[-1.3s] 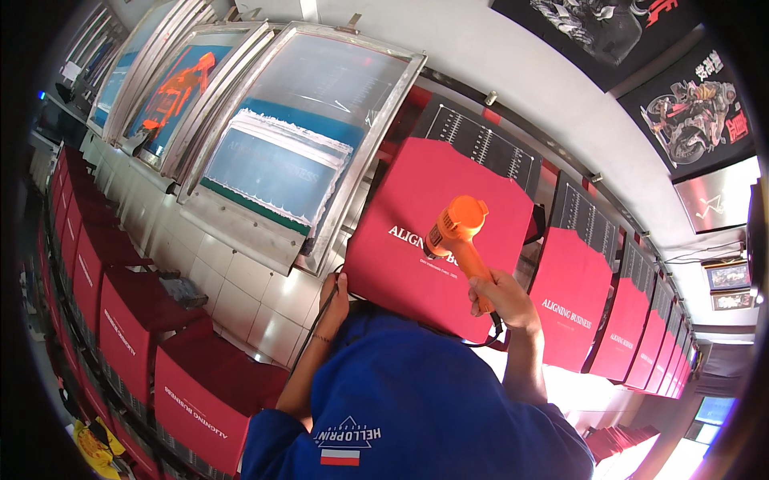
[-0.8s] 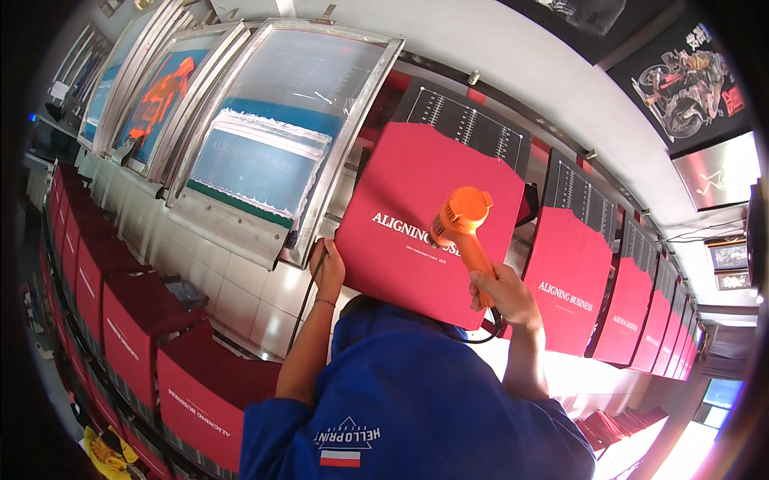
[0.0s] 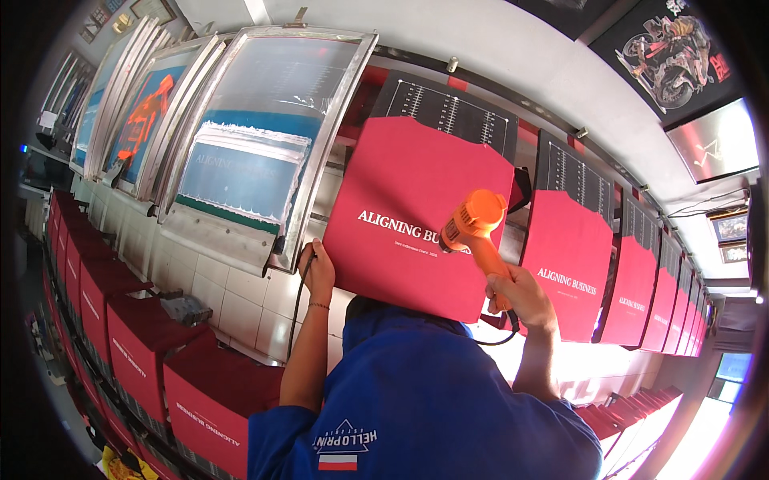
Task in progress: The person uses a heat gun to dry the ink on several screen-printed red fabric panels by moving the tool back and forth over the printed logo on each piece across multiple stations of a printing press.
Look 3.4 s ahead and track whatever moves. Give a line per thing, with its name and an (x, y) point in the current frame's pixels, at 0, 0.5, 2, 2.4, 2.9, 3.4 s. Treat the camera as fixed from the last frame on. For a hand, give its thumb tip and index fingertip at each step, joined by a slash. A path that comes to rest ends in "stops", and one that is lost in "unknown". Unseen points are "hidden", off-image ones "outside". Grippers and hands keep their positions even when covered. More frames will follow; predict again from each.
orange heat gun: (478, 233) (497, 238) (507, 249) (474, 248) (429, 231) (445, 234)
right hand: (486, 278)/(486, 282) (503, 283)/(497, 284) (512, 293)/(507, 295) (485, 295)/(480, 297) (446, 280)/(446, 286) (465, 279)/(457, 277)

